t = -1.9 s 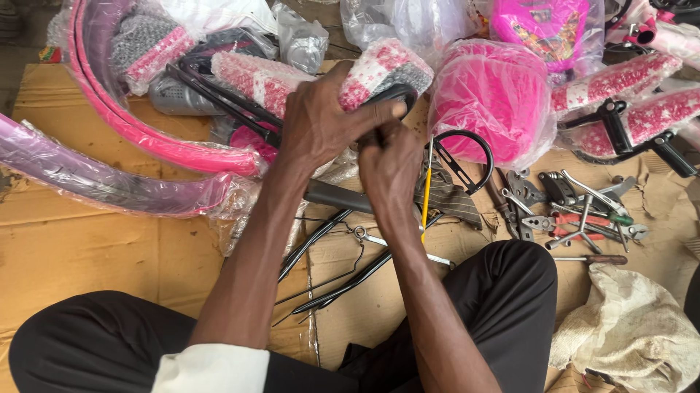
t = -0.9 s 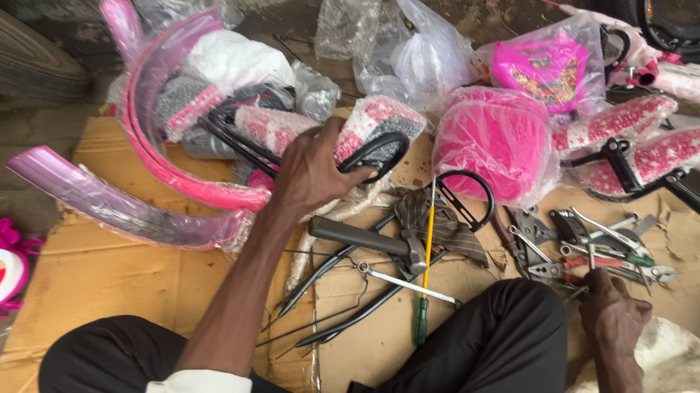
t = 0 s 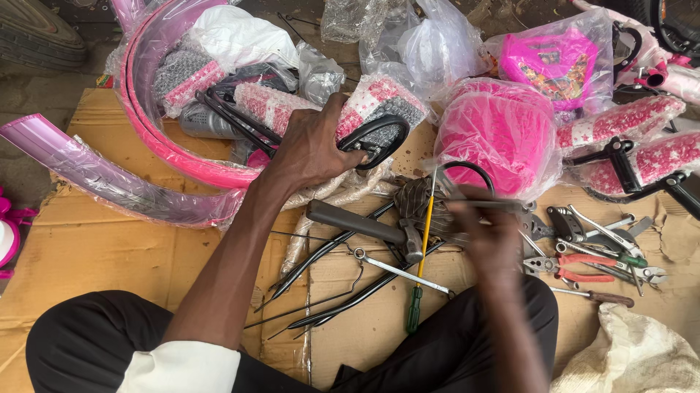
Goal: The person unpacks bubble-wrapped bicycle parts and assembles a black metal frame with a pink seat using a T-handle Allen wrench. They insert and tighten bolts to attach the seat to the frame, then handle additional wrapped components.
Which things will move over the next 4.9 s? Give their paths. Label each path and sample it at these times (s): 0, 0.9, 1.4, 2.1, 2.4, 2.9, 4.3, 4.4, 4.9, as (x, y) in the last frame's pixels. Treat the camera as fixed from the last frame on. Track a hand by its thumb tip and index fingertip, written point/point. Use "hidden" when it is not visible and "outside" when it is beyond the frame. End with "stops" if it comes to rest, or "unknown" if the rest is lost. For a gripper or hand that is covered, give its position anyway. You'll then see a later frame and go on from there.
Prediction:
black bicycle rack with bubble-wrapped pink seat: (306, 118) (306, 119) (303, 115) (303, 114) (299, 110) (295, 113) (284, 106) stops
Y-shaped metal socket wrench: (487, 207) (377, 190) (377, 182) (378, 185) (397, 195) (379, 191) (370, 181) (375, 181) (365, 189)
left hand: (369, 159)/(338, 88) (363, 168)/(343, 93) (360, 162)/(339, 102) (354, 164)/(343, 124) (340, 151)/(336, 104) (332, 157)/(318, 97) (331, 149)/(315, 89) (330, 151)/(314, 94) (319, 146)/(299, 93)
right hand: (466, 206)/(469, 191) (386, 186)/(392, 181) (372, 193)/(394, 166) (376, 168)/(376, 193) (381, 185)/(394, 192) (376, 191)/(386, 185) (379, 196)/(384, 175) (386, 189)/(389, 180) (383, 182)/(371, 191)

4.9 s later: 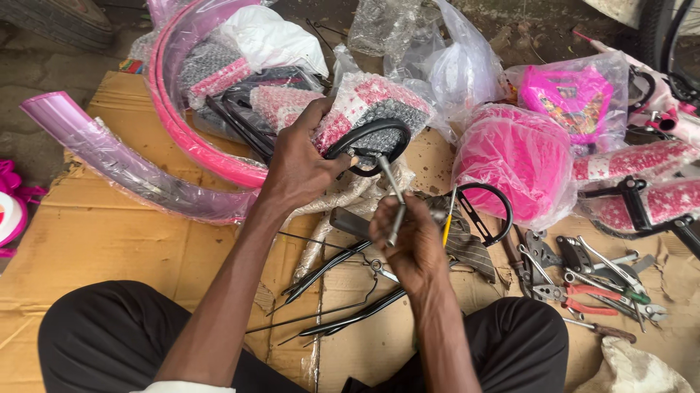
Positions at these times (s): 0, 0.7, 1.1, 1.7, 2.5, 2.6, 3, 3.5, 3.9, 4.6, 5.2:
black bicycle rack with bubble-wrapped pink seat: (323, 118) (317, 120) (316, 122) (316, 122) (317, 125) (319, 124) (319, 127) (320, 122) (321, 121) (324, 130) (323, 137)
Y-shaped metal socket wrench: (401, 203) (391, 213) (389, 209) (394, 210) (402, 216) (399, 213) (390, 220) (394, 221) (390, 217) (394, 224) (391, 225)
left hand: (349, 157)/(335, 103) (340, 163)/(328, 106) (340, 161)/(325, 103) (339, 166)/(325, 106) (340, 171)/(326, 114) (341, 171)/(328, 113) (340, 172)/(325, 111) (344, 172)/(326, 112) (340, 169)/(323, 111) (346, 180)/(330, 129) (354, 173)/(335, 120)
right hand: (406, 197)/(394, 204) (389, 201)/(386, 175) (390, 187)/(381, 178) (384, 189)/(388, 172) (392, 192)/(389, 186) (380, 193)/(385, 182) (383, 197)/(382, 171) (396, 191)/(380, 184) (377, 193)/(386, 176) (393, 195)/(376, 198) (380, 196)/(390, 182)

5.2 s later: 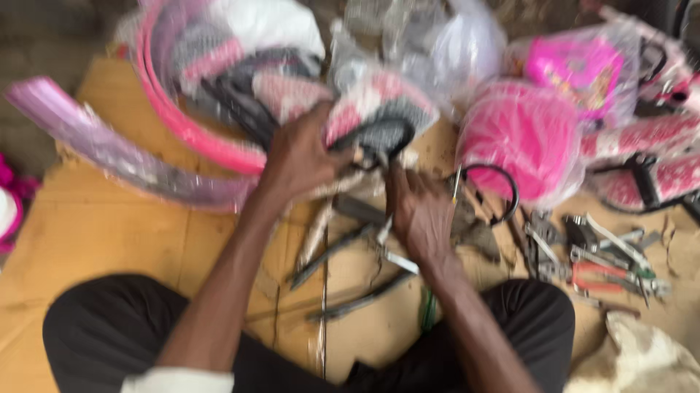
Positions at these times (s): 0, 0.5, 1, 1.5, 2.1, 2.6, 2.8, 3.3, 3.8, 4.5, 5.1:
black bicycle rack with bubble-wrapped pink seat: (326, 109) (333, 106) (337, 101) (336, 98) (331, 99) (331, 96) (329, 98) (327, 92) (327, 92) (332, 113) (339, 72)
Y-shaped metal socket wrench: (398, 202) (399, 192) (417, 179) (410, 188) (409, 184) (400, 177) (403, 177) (403, 174) (394, 173) (394, 186) (336, 244)
left hand: (359, 148)/(338, 91) (361, 149)/(345, 100) (375, 136)/(355, 97) (367, 142)/(354, 101) (371, 140)/(355, 102) (371, 141)/(359, 114) (373, 142)/(361, 111) (366, 142)/(358, 110) (364, 140)/(357, 114) (368, 151)/(362, 120) (370, 105)/(350, 52)
right hand: (386, 172)/(396, 158) (399, 161)/(382, 163) (404, 160)/(400, 167) (405, 162)/(410, 158) (404, 157)/(391, 168) (385, 156)/(400, 159) (384, 157)/(398, 159) (401, 160)/(402, 139) (385, 140)/(391, 159) (390, 150)/(380, 169) (348, 238)/(348, 199)

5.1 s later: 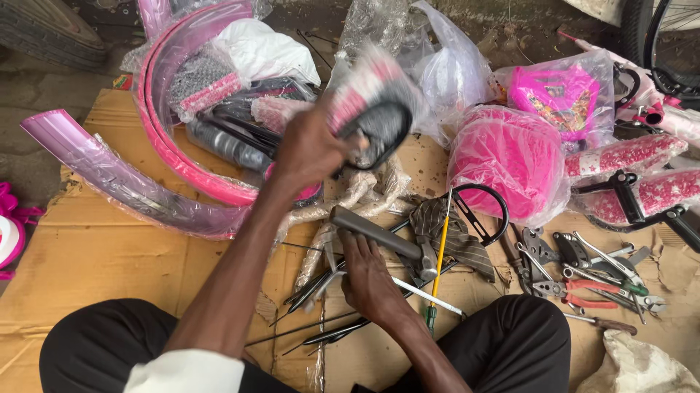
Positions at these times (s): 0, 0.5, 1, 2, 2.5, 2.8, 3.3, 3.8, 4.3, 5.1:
black bicycle rack with bubble-wrapped pink seat: (334, 115) (308, 97) (337, 167) (343, 145) (332, 188) (344, 194) (343, 193) (346, 193) (348, 192) (352, 194)
Y-shaped metal socket wrench: (335, 275) (318, 311) stops
purple-pink plastic-wrapped fender: (131, 194) (131, 194) (153, 198) (132, 196) stops
left hand: (363, 143)/(344, 96) (193, 107)/(211, 91) (289, 238)/(301, 228) (307, 173)/(288, 114) (310, 196)/(307, 175) (335, 192)/(329, 179) (331, 193)/(330, 183) (343, 190)/(339, 174) (337, 195)/(334, 180) (335, 195)/(332, 182)
right hand: (345, 268)/(344, 230) (482, 182)/(425, 186) (496, 102)/(490, 98) outside (408, 107)/(366, 103) (374, 170)/(362, 156) (341, 195)/(328, 178) (357, 181)/(345, 174) (333, 171)/(347, 165) (343, 179)/(339, 169)

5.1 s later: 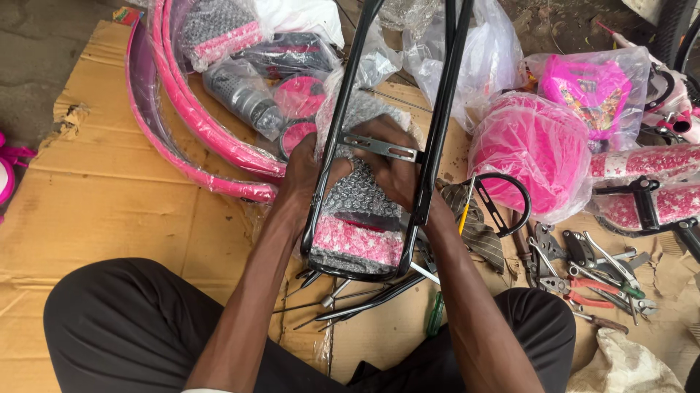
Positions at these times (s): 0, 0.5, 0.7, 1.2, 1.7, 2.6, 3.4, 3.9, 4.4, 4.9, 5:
black bicycle rack with bubble-wrapped pink seat: (366, 164) (362, 162) (366, 162) (364, 166) (355, 164) (356, 166) (360, 168) (363, 163) (365, 166) (362, 174) (362, 177)
left hand: (349, 163)/(343, 147) (345, 165)/(341, 151) (343, 167)/(340, 153) (339, 157)/(323, 145) (328, 162)/(329, 149) (330, 163)/(333, 144) (336, 155)/(341, 139) (333, 152)/(337, 135) (319, 153)/(332, 137) (339, 150)/(300, 132) (344, 154)/(316, 132)
right hand: (359, 146)/(357, 134) (352, 153)/(350, 141) (358, 148)/(354, 136) (410, 129)/(400, 139) (374, 157)/(379, 143) (373, 163)/(377, 140) (439, 122)/(431, 123) (425, 127)/(414, 133) (416, 137)/(412, 150) (416, 144)/(409, 159) (416, 146)/(407, 159)

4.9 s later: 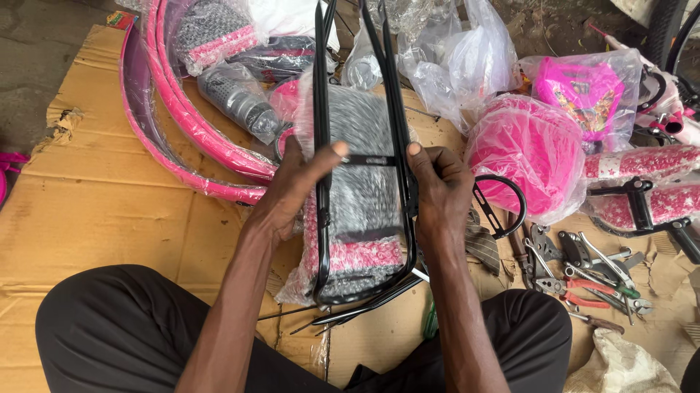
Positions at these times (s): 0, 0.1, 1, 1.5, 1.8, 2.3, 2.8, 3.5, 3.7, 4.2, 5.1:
black bicycle rack with bubble-wrapped pink seat: (359, 177) (359, 180) (348, 118) (343, 123) (338, 128) (333, 75) (336, 74) (351, 69) (351, 78) (360, 70) (361, 69)
left hand: (335, 153)/(296, 134) (340, 157)/(312, 135) (327, 106)/(265, 55) (310, 137)/(285, 85) (310, 132)/(261, 86) (304, 55)/(224, 6) (320, 46)/outside outside outside outside/(314, 4) (342, 3)/(320, 2)
right hand: (412, 147)/(405, 161) (412, 148)/(403, 161) (387, 127)/(394, 101) (383, 152)/(375, 126) (382, 153)/(381, 128) (379, 101)/(370, 77) (371, 103)/(393, 73) (411, 147)/(410, 135) (364, 134)/(360, 125) (338, 93)/(340, 87) (334, 106)/(339, 93)

